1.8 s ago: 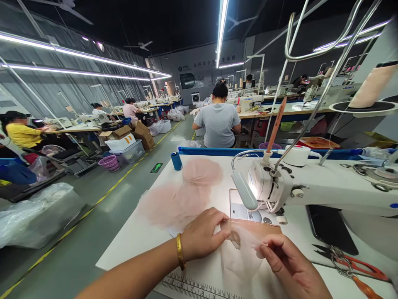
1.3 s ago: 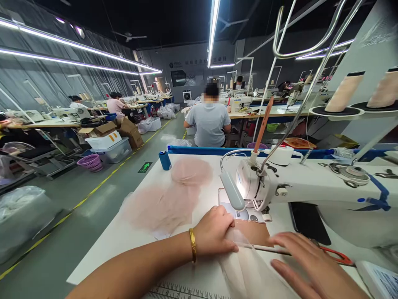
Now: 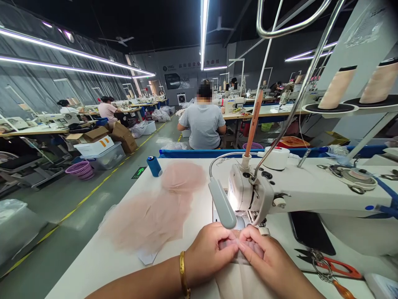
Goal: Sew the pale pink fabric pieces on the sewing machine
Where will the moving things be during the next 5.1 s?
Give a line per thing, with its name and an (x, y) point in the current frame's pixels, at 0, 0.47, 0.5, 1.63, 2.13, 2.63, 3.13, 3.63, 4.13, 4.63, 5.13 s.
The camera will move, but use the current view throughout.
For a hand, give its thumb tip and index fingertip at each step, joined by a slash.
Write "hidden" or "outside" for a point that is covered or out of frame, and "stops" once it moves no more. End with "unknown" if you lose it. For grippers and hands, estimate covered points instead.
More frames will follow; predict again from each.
sheer pale pink fabric piece: (241, 272) (239, 274) (239, 274) (239, 278) (236, 252) (240, 256) (242, 273) (243, 268) (244, 266) (242, 244) (244, 233)
left hand: (236, 249)/(232, 251) (238, 254)/(233, 245) (238, 254)/(233, 245) (241, 253)/(237, 243) (236, 235)/(231, 243) unknown
right hand: (239, 241)/(245, 254) (240, 244)/(243, 257) (240, 244)/(243, 258) (241, 244)/(245, 259) (237, 234)/(242, 241) (238, 225)/(241, 229) (248, 238)/(238, 240) (249, 237)/(238, 227) (250, 238)/(238, 227) (252, 246)/(246, 248) (252, 229)/(242, 226)

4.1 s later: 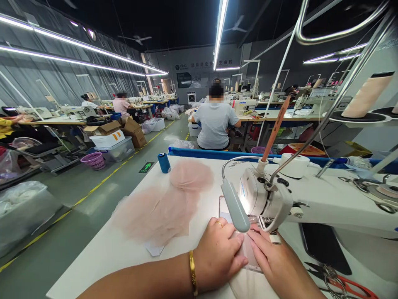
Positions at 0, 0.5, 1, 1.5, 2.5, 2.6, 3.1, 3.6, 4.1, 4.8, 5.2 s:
sheer pale pink fabric piece: (249, 270) (248, 248) (251, 237) (246, 264) (241, 241) (242, 236) (245, 249) (243, 242) (243, 239) (243, 234) (238, 230)
left hand: (247, 264)/(239, 245) (233, 247)/(238, 251) (235, 239)/(242, 243) (242, 262)/(235, 265) (239, 237)/(241, 243) (237, 235)/(242, 242) (234, 254)/(235, 260) (236, 244)/(231, 248) (235, 242)/(233, 246) (235, 233)/(235, 236) (244, 249)/(231, 224)
right hand: (256, 243)/(245, 230) (259, 251)/(252, 252) (260, 234)/(250, 230) (256, 261)/(262, 276) (249, 248)/(242, 243) (253, 238)/(244, 238) (249, 264)/(256, 272) (250, 255)/(244, 252) (253, 251)/(245, 247) (255, 240)/(243, 227) (257, 242)/(246, 230)

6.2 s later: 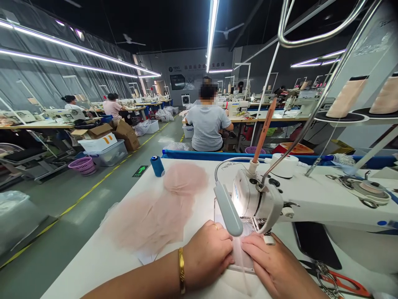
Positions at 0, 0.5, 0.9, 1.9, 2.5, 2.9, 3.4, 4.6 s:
sheer pale pink fabric piece: (239, 255) (240, 254) (239, 248) (237, 236) (224, 218) (218, 251) (222, 265) (239, 276)
left hand: (232, 260)/(225, 257) (236, 265)/(229, 265) (232, 255)/(228, 257) (230, 236)/(232, 233) (217, 230)/(217, 220) (214, 230)/(208, 231) (218, 239)/(216, 237) (232, 248)/(233, 254)
right hand: (258, 254)/(242, 251) (259, 257)/(244, 257) (259, 258)/(240, 253) (254, 241)/(236, 225) (241, 246)/(238, 239) (235, 275)/(221, 268) outside/(232, 298) (246, 254)/(243, 265)

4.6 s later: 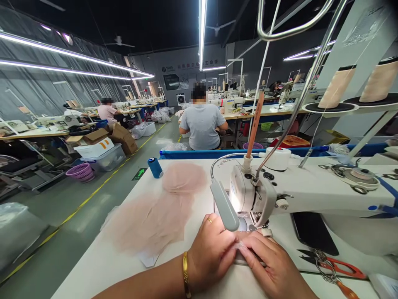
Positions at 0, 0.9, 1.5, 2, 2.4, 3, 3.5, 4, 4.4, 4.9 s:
sheer pale pink fabric piece: (239, 270) (240, 272) (239, 278) (238, 279) (238, 279) (238, 278) (238, 278) (254, 285) (245, 273) (244, 271)
left hand: (231, 243)/(233, 248) (234, 243)/(238, 245) (236, 248)/(244, 245) (234, 248)/(241, 251) (237, 247)/(244, 248) (234, 245)/(236, 248) (234, 243)/(238, 248) (267, 298)/(252, 297) (235, 247)/(232, 252) (241, 254)/(232, 254)
right hand: (245, 247)/(244, 258) (248, 247)/(247, 252) (251, 250)/(243, 254) (250, 250)/(244, 256) (250, 252)/(243, 256) (250, 253)/(246, 260) (252, 246)/(243, 248) (257, 283)/outside (240, 231)/(239, 238) (248, 246)/(235, 244)

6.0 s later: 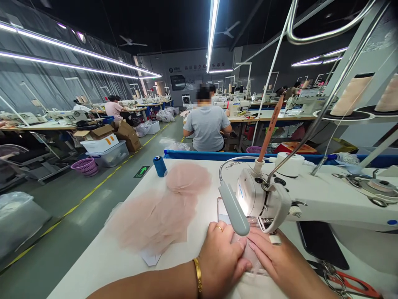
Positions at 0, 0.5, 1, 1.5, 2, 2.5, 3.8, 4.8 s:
sheer pale pink fabric piece: (252, 267) (255, 241) (256, 245) (247, 251) (247, 249) (245, 248) stops
left hand: (251, 264)/(241, 248) (234, 250)/(243, 238) (244, 240)/(246, 242) (241, 260)/(235, 261) (241, 250)/(233, 253) (239, 250)/(234, 253) (249, 294)/(229, 262) (244, 271)/(234, 266)
right hand: (256, 244)/(245, 234) (265, 244)/(253, 232) (261, 242)/(250, 234) (250, 291)/(262, 288) (253, 272)/(257, 271) (254, 265)/(254, 264) (260, 260)/(245, 245) (261, 254)/(245, 245)

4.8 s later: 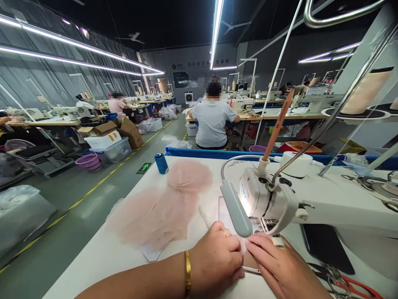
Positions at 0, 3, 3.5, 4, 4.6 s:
sheer pale pink fabric piece: hidden (155, 229) (159, 244) (234, 264) (233, 270)
left hand: (244, 271)/(234, 266) (157, 216)/(158, 219) (170, 227)/(167, 234) (210, 246)/(212, 246) (216, 268)/(221, 257)

